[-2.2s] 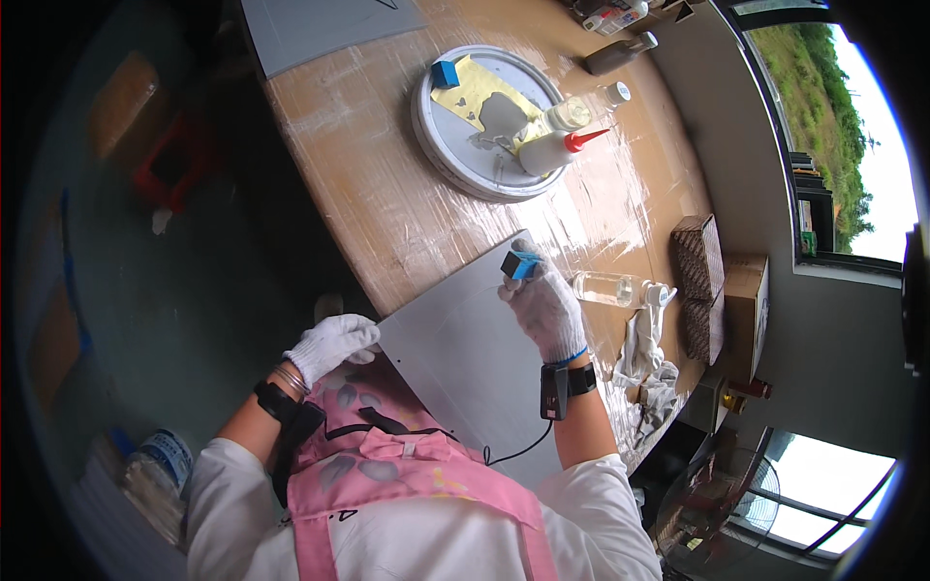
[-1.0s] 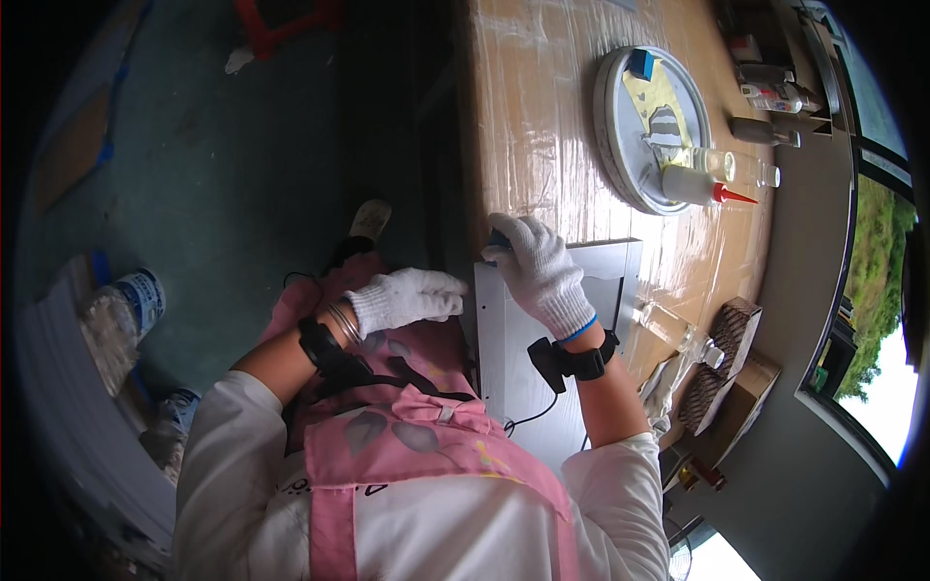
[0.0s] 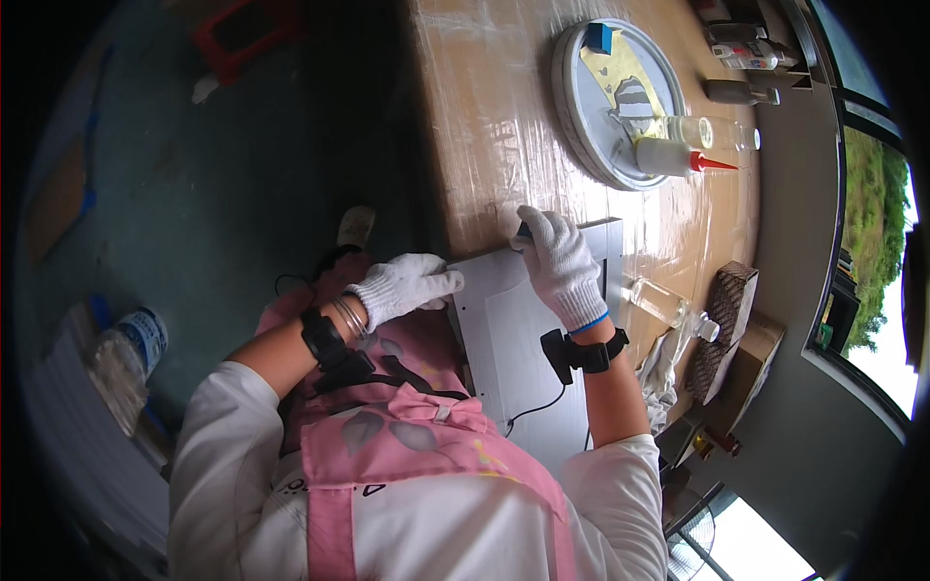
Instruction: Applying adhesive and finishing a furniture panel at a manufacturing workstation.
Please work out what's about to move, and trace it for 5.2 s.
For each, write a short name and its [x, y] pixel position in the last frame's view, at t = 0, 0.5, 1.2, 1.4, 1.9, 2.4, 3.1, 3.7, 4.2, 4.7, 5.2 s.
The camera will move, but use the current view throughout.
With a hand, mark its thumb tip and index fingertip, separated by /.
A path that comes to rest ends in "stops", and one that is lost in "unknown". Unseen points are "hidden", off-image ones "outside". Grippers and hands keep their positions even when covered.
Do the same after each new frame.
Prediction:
blue sponge applicator block: [525, 231] [572, 223] [602, 213] [579, 220] [617, 210] [606, 214] [583, 216] [616, 236] [614, 272] [621, 294] [629, 269]
clear plastic bottle with white cap: [668, 306] [668, 306] [668, 306] [668, 306] [668, 306] [668, 306] [668, 306] [668, 306] [668, 306] [676, 306] [693, 297]
left hand: [461, 280]/[449, 285] [444, 287]/[435, 294] [443, 286]/[432, 293] [441, 286]/[428, 294] [436, 288]/[418, 293] [433, 289]/[422, 294] [434, 287]/[421, 292] [426, 283]/[411, 289] [419, 279]/[404, 285] [418, 277]/[403, 279] [417, 275]/[402, 277]
right hand: [524, 243]/[526, 211] [568, 232]/[570, 205] [586, 224]/[593, 200] [584, 230]/[588, 205] [613, 218]/[621, 198] [603, 224]/[607, 202] [589, 227]/[592, 203] [618, 237]/[624, 223] [618, 269]/[622, 262] [632, 296]/[622, 296] [648, 274]/[640, 262]

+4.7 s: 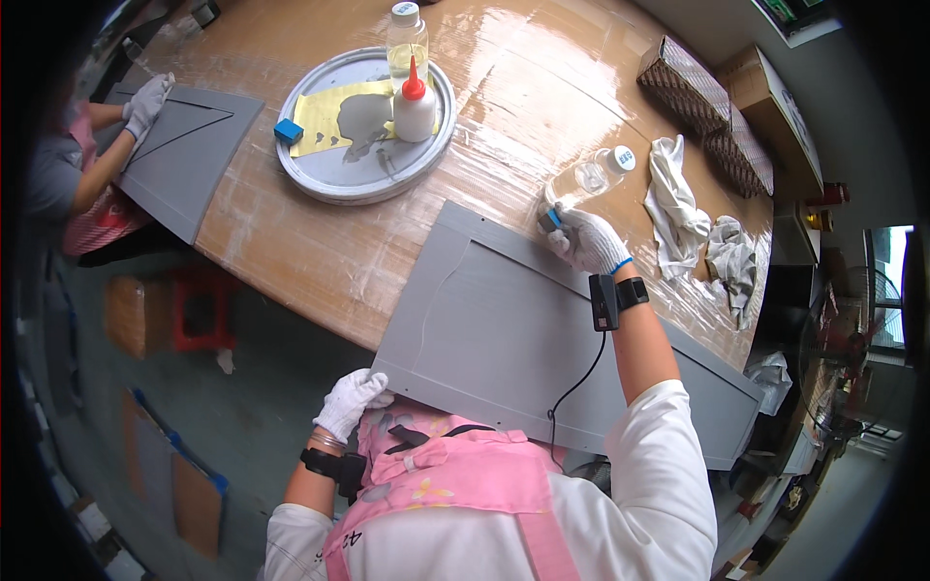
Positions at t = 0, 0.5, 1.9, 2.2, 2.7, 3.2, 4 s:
blue sponge applicator block: [551, 219] [525, 199] [588, 259] [654, 297] [682, 315] [704, 335] [713, 340]
clear plastic bottle with white cap: [593, 174] [591, 153] stops
left hand: [383, 376]/[388, 380] [381, 375]/[387, 379] [369, 372]/[374, 373] [363, 370]/[368, 372] [354, 367]/[358, 367] [343, 363]/[347, 362] [340, 360]/[342, 362]
right hand: [561, 209]/[554, 218] [541, 184]/[531, 180] [592, 262]/[598, 246] [648, 296]/[653, 282] [677, 316]/[680, 300] [701, 337]/[705, 320] [713, 345]/[717, 330]

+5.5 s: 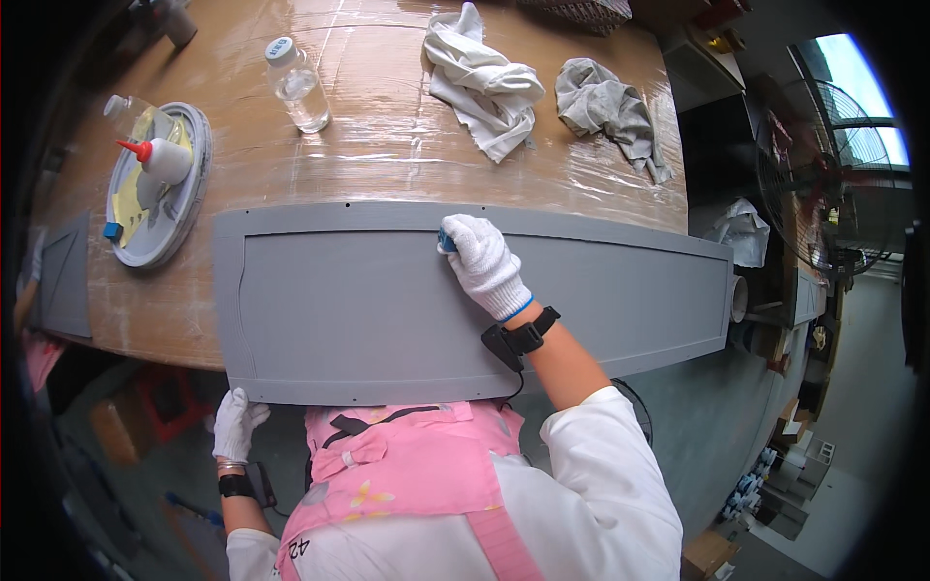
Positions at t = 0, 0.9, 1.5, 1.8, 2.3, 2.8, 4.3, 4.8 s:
blue sponge applicator block: [448, 241] [337, 241] [270, 240] [272, 241] [261, 241] [258, 233] [165, 200] [171, 199]
left hand: [237, 389]/[249, 384] [251, 389]/[265, 384] [260, 390]/[274, 383] [262, 391]/[279, 386] [267, 392]/[282, 388] [267, 392]/[281, 387] [239, 400]/[250, 392] [234, 395]/[246, 388]
right hand: [467, 249]/[461, 226] [356, 246]/[334, 223] [286, 245]/[266, 226] [287, 246]/[263, 229] [277, 245]/[250, 227] [262, 237]/[256, 216] [164, 203]/[161, 185] [170, 199]/[169, 177]

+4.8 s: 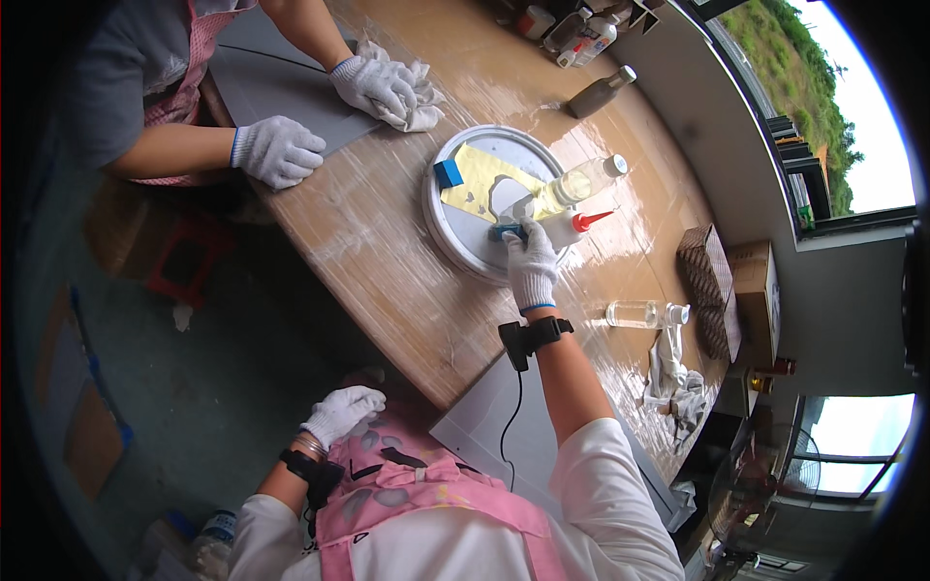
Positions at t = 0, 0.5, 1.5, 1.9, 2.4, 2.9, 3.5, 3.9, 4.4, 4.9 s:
blue sponge applicator block: [507, 232] [510, 232] [552, 373] [555, 360] [559, 353] [559, 352] [561, 350] [562, 349] [558, 352] [548, 359]
left hand: [372, 398]/[380, 399] [371, 403]/[379, 403] [431, 425]/[422, 415] [431, 426]/[423, 415] [435, 428]/[430, 421] stops
right hand: [509, 234]/[523, 218] [513, 236]/[522, 218] [571, 376]/[563, 364] [566, 366]/[564, 352] [568, 359]/[570, 342] [568, 357]/[569, 340] [571, 357]/[571, 340] [570, 357]/[572, 340] [568, 358]/[571, 342] [554, 365]/[560, 346]

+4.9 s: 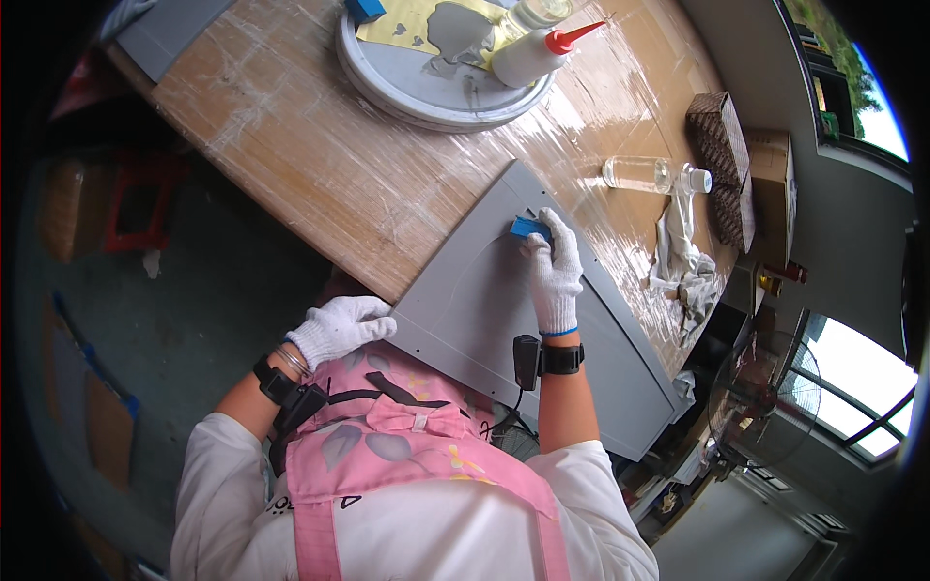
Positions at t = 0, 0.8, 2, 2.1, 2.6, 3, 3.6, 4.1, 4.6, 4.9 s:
blue sponge applicator block: [529, 228] [531, 222] [514, 238] [532, 228] [532, 221] [532, 221] [514, 235] [508, 243] [514, 241] [494, 253]
right hand: [537, 235]/[545, 211] [534, 233]/[550, 209] [521, 245]/[537, 223] [534, 237]/[552, 218] [533, 233]/[550, 210] [533, 233]/[550, 210] [518, 244]/[536, 221] [508, 257]/[528, 233] [512, 251]/[535, 230] [497, 264]/[516, 238]

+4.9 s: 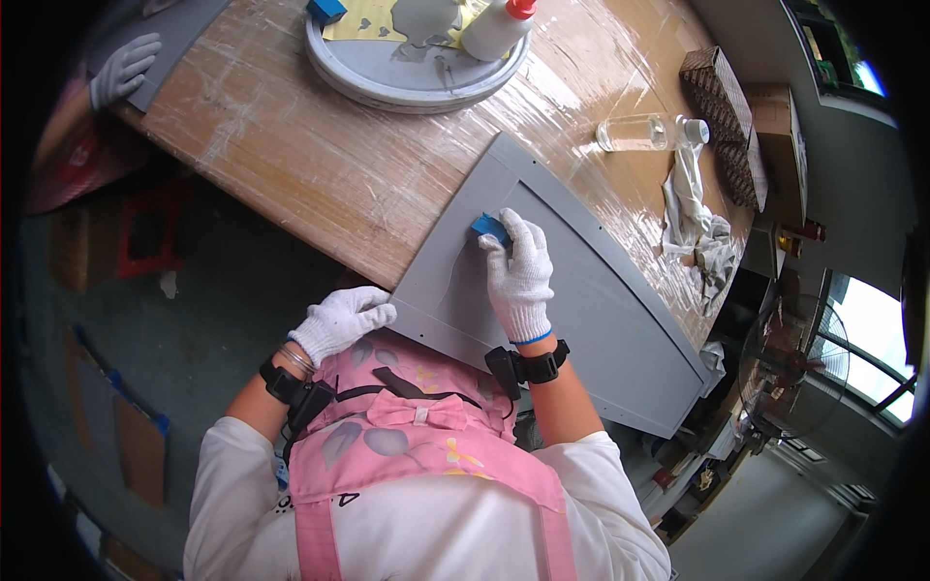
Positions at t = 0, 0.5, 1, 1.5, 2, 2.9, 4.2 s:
blue sponge applicator block: [490, 229] [510, 206] [503, 218] [499, 218] [480, 239] [454, 297] [443, 312]
right hand: [495, 240]/[510, 211] [518, 219]/[527, 191] [511, 230]/[521, 200] [504, 232]/[514, 202] [487, 253]/[496, 222] [461, 309]/[466, 277] [447, 326]/[455, 295]

